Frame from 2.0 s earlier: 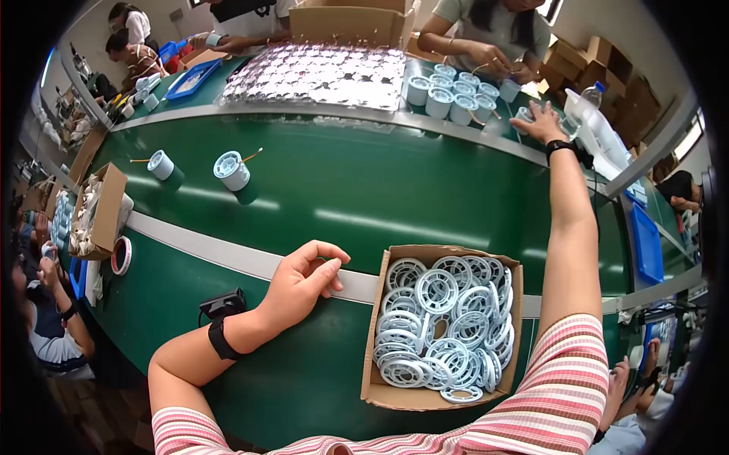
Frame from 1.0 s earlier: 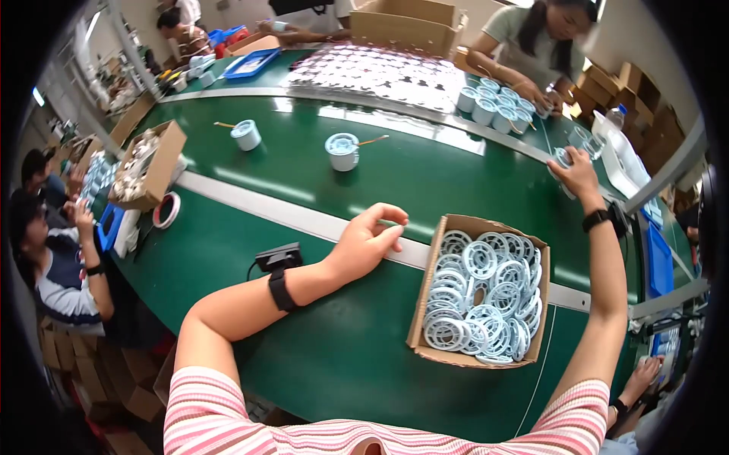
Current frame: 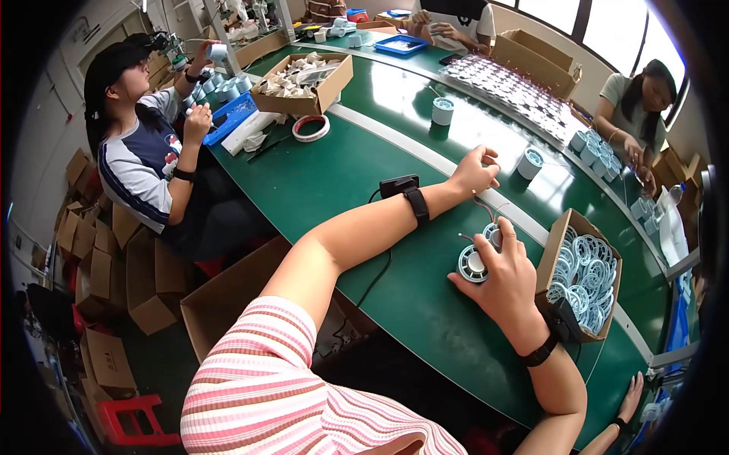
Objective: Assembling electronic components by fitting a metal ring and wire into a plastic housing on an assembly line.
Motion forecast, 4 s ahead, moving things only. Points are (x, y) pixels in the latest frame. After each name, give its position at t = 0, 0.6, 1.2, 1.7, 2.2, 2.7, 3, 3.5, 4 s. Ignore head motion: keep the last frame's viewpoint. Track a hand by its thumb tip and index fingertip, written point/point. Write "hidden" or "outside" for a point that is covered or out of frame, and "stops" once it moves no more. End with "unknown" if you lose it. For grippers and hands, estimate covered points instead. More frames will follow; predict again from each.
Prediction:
light blue motor housing with wires: hidden hidden (503, 304) (495, 349) (502, 335) (507, 346) (506, 343) (508, 348) (515, 346)
light blue spoked ring: hidden hidden hidden (599, 281) (528, 356) (531, 361) (531, 347) (522, 342) (516, 346)
left hand: (497, 168)/(496, 157) (492, 142)/(497, 141) (480, 303)/(523, 296) (477, 370)/(503, 337) (488, 353)/(524, 320) (490, 364)/(521, 337) (493, 361)/(525, 333) (494, 361)/(525, 334) (499, 354)/(525, 338)
right hand: (459, 279)/(479, 242) (457, 281)/(495, 231) (578, 290)/(585, 287) (609, 283)/(610, 275) (537, 369)/(550, 350) (511, 376)/(545, 344) (512, 361)/(566, 322) (501, 357)/(548, 318) (499, 363)/(534, 334)

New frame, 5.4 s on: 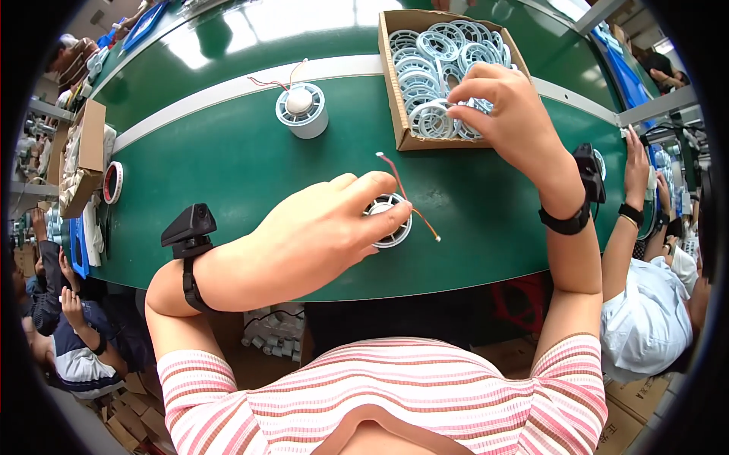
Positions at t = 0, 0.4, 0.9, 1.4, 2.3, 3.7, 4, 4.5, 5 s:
light blue motor housing with wires: (387, 221) (379, 212) (387, 219) (403, 217) (412, 220) hidden (593, 158) hidden hidden
light blue motor housing with wires: (302, 109) (302, 109) (302, 109) (302, 109) (302, 109) (384, 222) (385, 215) (403, 221) (407, 225)
light blue spoked ring: (469, 114) (457, 98) (451, 208) (428, 217) (411, 219) hidden (601, 157) hidden hidden
light blue spoked ring: hidden hidden hidden hidden hidden (499, 146) (455, 206) (436, 215) (412, 225)
left hand: (357, 245)/(404, 204) (355, 231)/(391, 182) (368, 243)/(392, 190) (397, 250)/(415, 192) (405, 222)/(418, 193) (379, 249)/(385, 198) (378, 243)/(401, 181) (398, 253)/(418, 194) (401, 252)/(427, 198)
right hand: (457, 110)/(458, 97) (474, 91)/(478, 77) (463, 216)/(465, 182) (428, 250)/(430, 189) (412, 253)/(424, 183) (521, 136)/(519, 122) (469, 212)/(471, 184) (438, 242)/(446, 178) (424, 254)/(409, 191)

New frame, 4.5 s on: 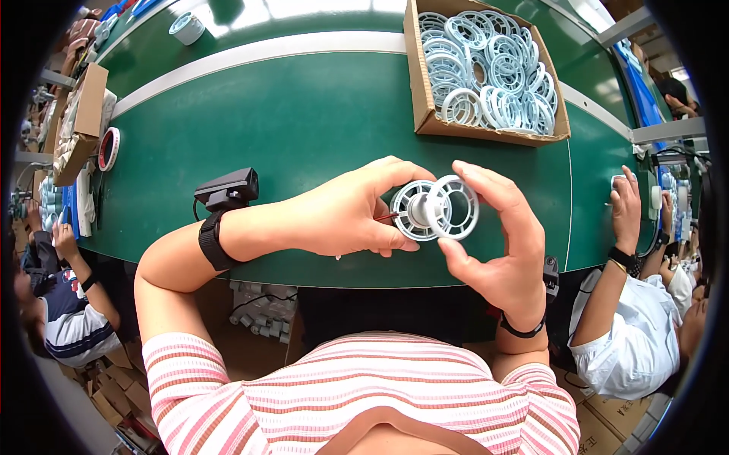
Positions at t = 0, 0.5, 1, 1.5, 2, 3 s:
light blue motor housing with wires: (418, 210) (424, 215) (427, 216) (421, 219) (579, 173) hidden
light blue spoked ring: (452, 207) (427, 216) (427, 218) (421, 220) (587, 174) hidden
left hand: (407, 243)/(432, 183) (410, 242)/(442, 189) (406, 247)/(437, 199) (416, 222)/(435, 193) (410, 169)/(416, 163) (300, 49)/(309, 57)
right hand: (450, 235)/(469, 170) (434, 247)/(429, 179) (438, 248)/(428, 181) (424, 247)/(412, 192) (569, 192)/(586, 162) (552, 97)/(534, 74)

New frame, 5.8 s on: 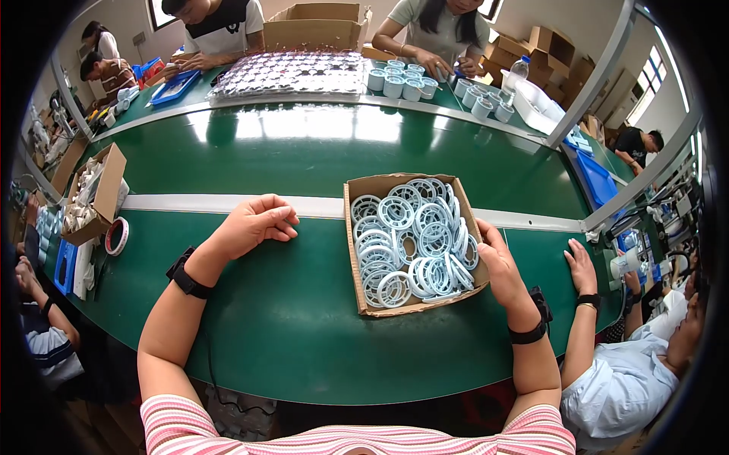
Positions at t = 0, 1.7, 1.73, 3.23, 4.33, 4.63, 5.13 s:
light blue motor housing with wires: hidden hidden hidden hidden (288, 236) (264, 295) (271, 288)
light blue motor housing with wires: hidden hidden hidden hidden (261, 195) (238, 263) (241, 272)
right hand: (479, 245)/(467, 220) (482, 241)/(470, 218) (483, 241)/(471, 218) (455, 99)/(472, 90) (303, 265)/(267, 219) (289, 315)/(242, 291) (414, 89)/(421, 76)

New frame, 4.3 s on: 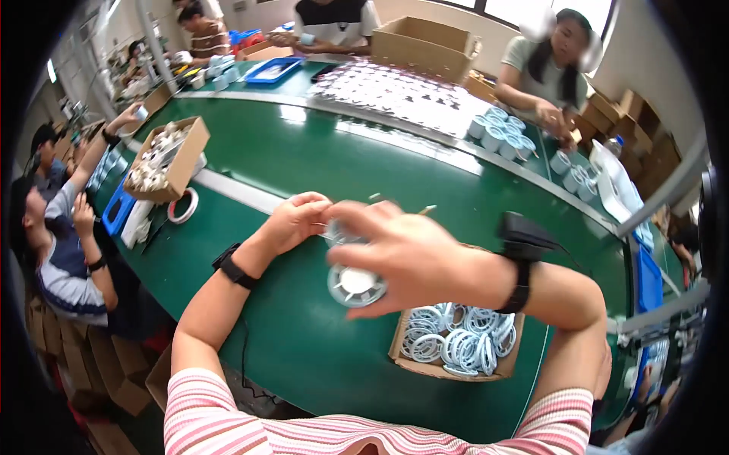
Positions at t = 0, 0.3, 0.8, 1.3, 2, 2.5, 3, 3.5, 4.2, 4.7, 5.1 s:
light blue motor housing with wires: (357, 281) (313, 314) (324, 317) (324, 317) (324, 317) (324, 317) (324, 317) (324, 329) (393, 399) stops
light blue motor housing with wires: (342, 235) (298, 279) (279, 298) stops
bunch of three light blue motor housings: hidden hidden (582, 184) (582, 184) (579, 211) (388, 213) (327, 267) stops
light blue spoked ring: hidden hidden hidden hidden hidden hidden hidden hidden (485, 294) (443, 401) (449, 394)
left hand: (319, 201)/(328, 203) (317, 201)/(322, 205) (310, 199)/(316, 204) (302, 199)/(309, 204) (312, 202)/(321, 203) (324, 223)/(346, 234) (302, 182)/(320, 182) (317, 335)/(341, 310) (385, 415)/(405, 391) (390, 412)/(414, 375) (382, 414)/(411, 380)
right hand: (361, 310)/(342, 262) (330, 338)/(294, 304) (513, 156)/(522, 142) (564, 182)/(579, 167) (562, 210)/(579, 200) (364, 238)/(385, 191) (317, 291)/(326, 243) (474, 314)/(477, 311) (464, 307)/(472, 290) (460, 414)/(457, 416) (445, 409)/(456, 391)

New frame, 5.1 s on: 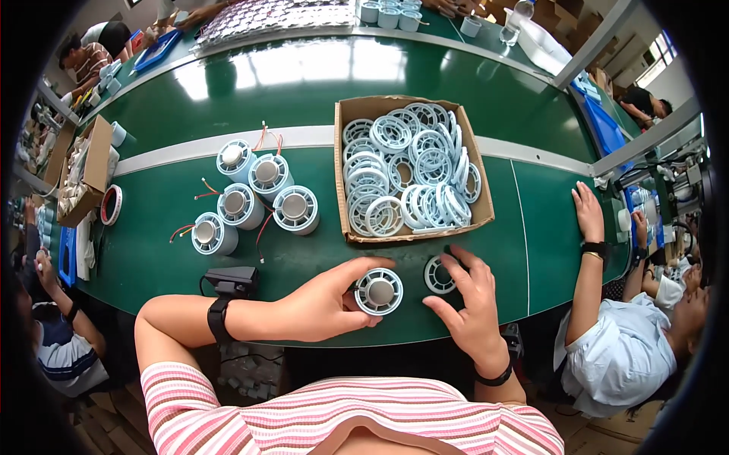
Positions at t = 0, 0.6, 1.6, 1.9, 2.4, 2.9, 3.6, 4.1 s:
light blue motor housing with wires: (378, 291) (381, 293) (388, 293) (395, 294) (394, 298) (397, 299) (546, 213) hidden
light blue motor housing with wires: (296, 209) (296, 209) (296, 209) (296, 209) (296, 209) (296, 209) (355, 296) (364, 278)
light blue spoked ring: (441, 274) (439, 277) (401, 294) (398, 294) (396, 299) (399, 300) (551, 212) hidden
light blue spoked ring: hidden hidden hidden hidden hidden hidden (452, 196) (417, 279)
left hand: (375, 319)/(389, 267) (368, 317)/(395, 266) (379, 315)/(397, 266) (380, 315)/(396, 265) (377, 320)/(401, 273) (385, 320)/(398, 278) (337, 313)/(367, 269) (359, 300)/(374, 252)
right hand: (442, 290)/(444, 264) (432, 300)/(448, 257) (386, 319)/(419, 247) (383, 317)/(408, 246) (386, 325)/(398, 269) (390, 319)/(384, 281) (461, 202)/(459, 185) (423, 307)/(423, 282)

